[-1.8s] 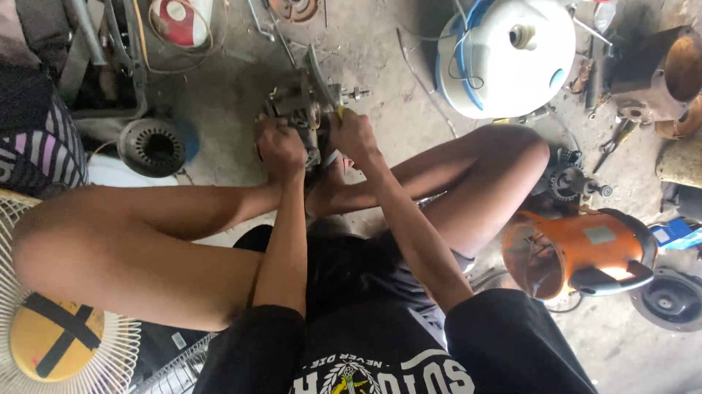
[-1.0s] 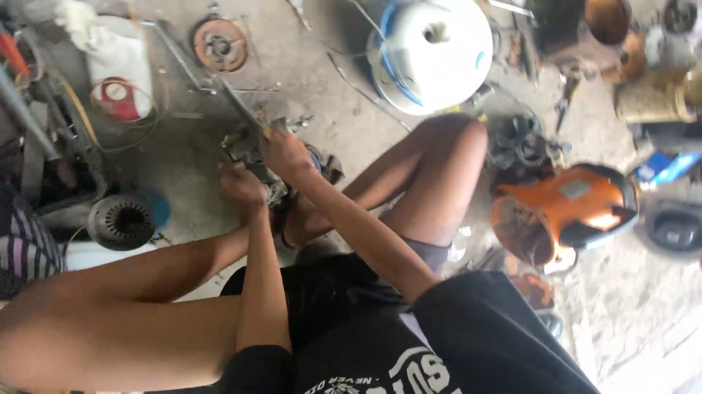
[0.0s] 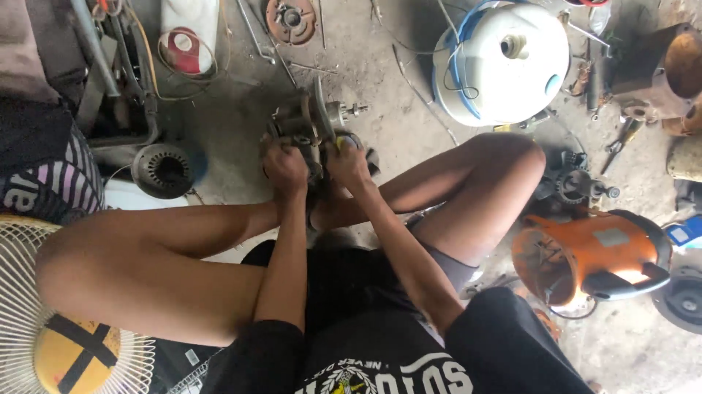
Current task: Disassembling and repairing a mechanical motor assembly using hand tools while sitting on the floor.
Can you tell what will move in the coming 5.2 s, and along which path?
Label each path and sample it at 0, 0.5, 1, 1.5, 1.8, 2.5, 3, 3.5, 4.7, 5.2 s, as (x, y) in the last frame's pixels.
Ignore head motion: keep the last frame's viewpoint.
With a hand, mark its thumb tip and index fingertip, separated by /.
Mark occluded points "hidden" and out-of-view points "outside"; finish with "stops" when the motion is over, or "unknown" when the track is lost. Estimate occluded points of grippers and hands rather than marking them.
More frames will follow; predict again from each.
yellow-handled wire brush: (330, 129) (333, 139) (329, 140) (321, 125) (327, 123) (326, 107) (325, 93) (325, 93) (330, 113) (313, 96)
left hand: (278, 153)/(289, 166) (283, 153)/(292, 166) (287, 147)/(284, 153) (287, 139)/(289, 153) (281, 140)/(289, 148) (287, 141)/(293, 160) (278, 131)/(289, 147) (282, 133)/(289, 150) (282, 139)/(296, 156) (279, 133)/(292, 154)
right hand: (327, 142)/(339, 149) (335, 160)/(345, 164) (330, 159)/(342, 165) (325, 149)/(338, 153) (330, 147)/(341, 142) (330, 128)/(340, 134) (328, 111)/(338, 116) (329, 119)/(338, 108) (333, 131)/(343, 137) (322, 119)/(329, 121)

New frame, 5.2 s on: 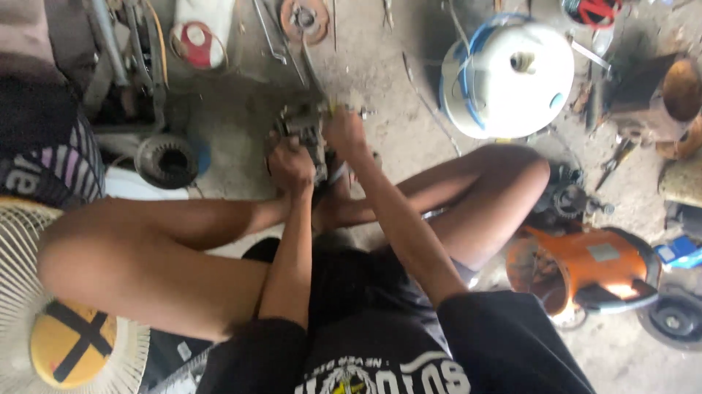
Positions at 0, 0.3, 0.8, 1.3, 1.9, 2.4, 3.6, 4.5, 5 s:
yellow-handled wire brush: (321, 96) (322, 143) (342, 136) (342, 135) (351, 123) (348, 130) (364, 141) (346, 137) (359, 142)
metal motor assembly with shaft: (308, 125) (313, 136) (310, 131) (317, 128) (318, 114) (297, 117) (320, 123) stops
left hand: (287, 132)/(297, 154) (288, 137)/(296, 163) (285, 146)/(295, 160) (291, 142)/(293, 147) (299, 131)/(295, 131) (270, 133)/(262, 133) (294, 123)/(296, 125) (294, 136)/(296, 148) (297, 130)/(295, 127)
right hand: (329, 119)/(335, 122) (326, 162)/(341, 161) (342, 158)/(355, 160) (341, 153)/(351, 159) (361, 132)/(372, 136) (348, 153)/(345, 163) (368, 169)/(369, 175) (351, 158)/(363, 170) (361, 171)/(368, 158)

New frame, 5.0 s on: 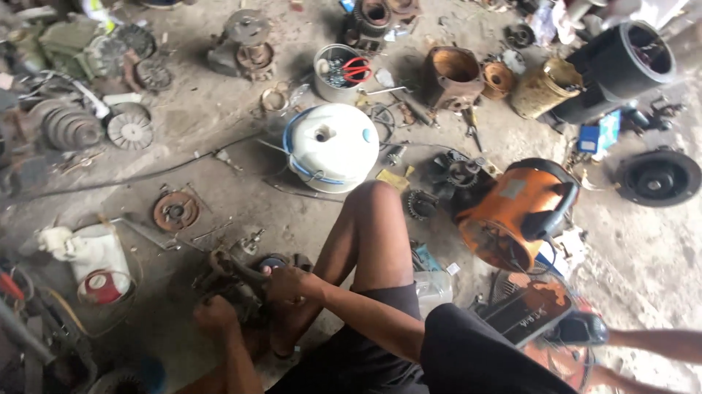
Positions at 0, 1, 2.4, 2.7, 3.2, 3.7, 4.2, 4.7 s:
yellow-handled wire brush: (256, 274) (239, 270) (234, 270) (239, 261) (261, 230) (286, 226) (297, 241) (297, 241)
metal motor assembly with shaft: (234, 280) (208, 285) (193, 300) (210, 290) (228, 269) (206, 288) (206, 288) (179, 293)
dark dirty rag: hidden hidden hidden hidden hidden (276, 274) (248, 272) (176, 259)
left hand: (211, 302)/(211, 300) (201, 306)/(203, 310) (189, 312)/(199, 317) (207, 308)/(203, 304) (203, 284)/(207, 293) (270, 280)/(266, 268) (243, 283)/(238, 280) (207, 297)/(167, 302)
right hand: (271, 292)/(275, 277) (250, 279)/(255, 279) (237, 282)/(242, 280) (246, 281)/(253, 283) (282, 252)/(289, 248) (293, 252)/(300, 239) (247, 260)/(255, 253) (184, 258)/(187, 262)

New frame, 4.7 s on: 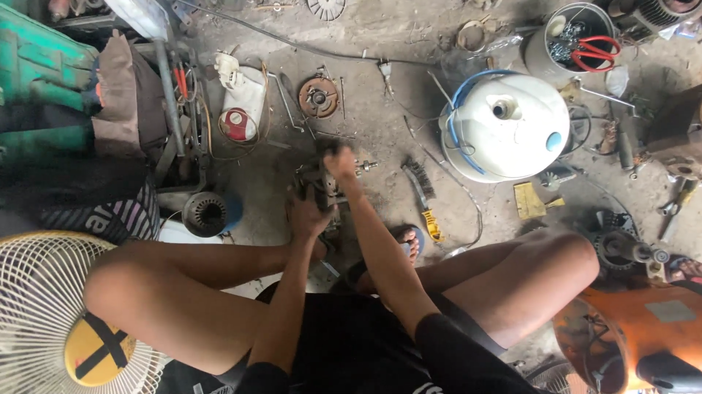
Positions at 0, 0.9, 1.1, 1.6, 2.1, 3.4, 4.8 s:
metal motor assembly with shaft: (322, 184) (315, 176) (312, 179) (326, 183) (329, 192) (308, 180) (327, 182)
dark dirty rag: (330, 149) (324, 159) (326, 165) (365, 211) (361, 220) (306, 163) (378, 218)
left hand: (339, 203)/(308, 183) (329, 196)/(305, 175) (328, 200)/(306, 178) (336, 210)/(311, 184) (347, 209)/(346, 203) (307, 190)/(303, 190) (304, 187)/(297, 198)
right hand: (336, 152)/(336, 157) (328, 157)/(333, 154) (325, 179)/(322, 169) (372, 212)/(373, 209) (356, 211)/(367, 199) (319, 176)/(311, 158) (425, 211)/(448, 204)

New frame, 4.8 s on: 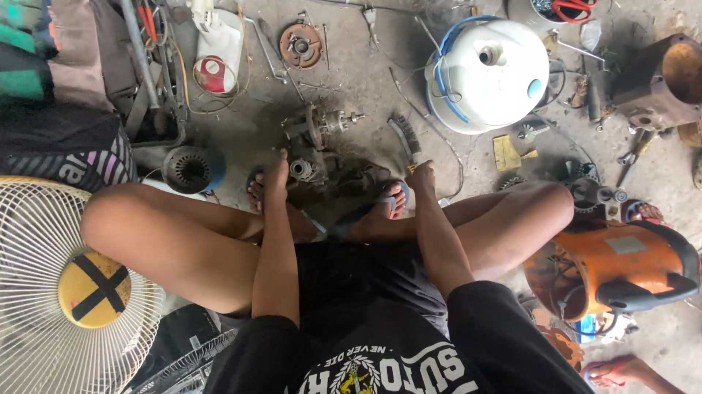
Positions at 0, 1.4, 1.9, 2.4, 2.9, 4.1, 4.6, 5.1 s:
yellow-handled wire brush: (410, 153) (314, 153) (299, 141) (302, 148) (306, 157) (300, 118) (295, 136) (295, 139)
metal motor assembly with shaft: (310, 138) (297, 149) (286, 139) (290, 140) (288, 142) (285, 132) (282, 136) (286, 143)
left hand: (287, 144)/(280, 158) (287, 120)/(261, 128) (271, 114)/(251, 122) (268, 106)/(249, 117) (269, 113)/(253, 123) (265, 100)/(248, 115) (263, 97)/(249, 116) (270, 106)/(252, 122)
right hand: (407, 172)/(429, 164) (320, 175)/(328, 165) (308, 181)/(314, 159) (311, 179)/(311, 168) (311, 178)/(314, 173) (310, 148)/(312, 141) (304, 154)/(310, 155) (307, 160)/(316, 159)

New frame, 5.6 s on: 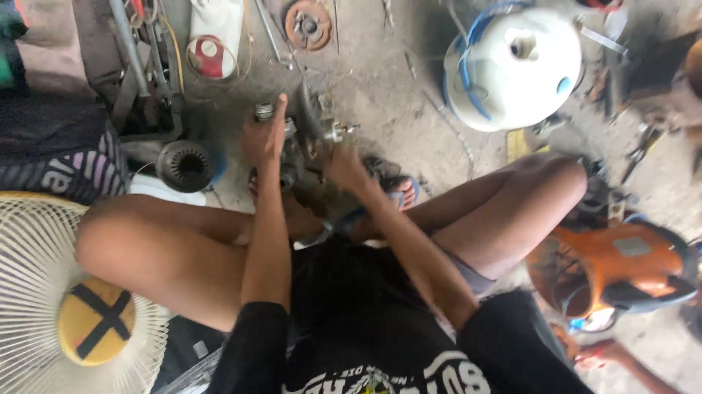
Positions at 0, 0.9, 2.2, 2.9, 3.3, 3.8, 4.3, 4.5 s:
yellow-handled wire brush: (318, 129) (306, 106) (318, 151) (302, 89) (305, 106) (373, 119) (383, 130) (383, 130)
metal motor assembly with shaft: (298, 136) (295, 123) (293, 124) (286, 116) (288, 115) (292, 150) (309, 135) (308, 123)
left hand: (280, 90)/(255, 106) (278, 99)/(261, 112) (268, 83)/(244, 102) (264, 88)/(249, 107) (266, 82)/(238, 95) (266, 110)/(252, 125) (281, 95)/(261, 115) (291, 105)/(266, 108)
right hand: (328, 139)/(331, 154) (316, 148)/(321, 136) (327, 181)/(329, 171) (301, 110)/(309, 119) (312, 149)/(318, 135) (375, 136)/(386, 136) (357, 114)/(367, 104) (341, 115)/(351, 112)

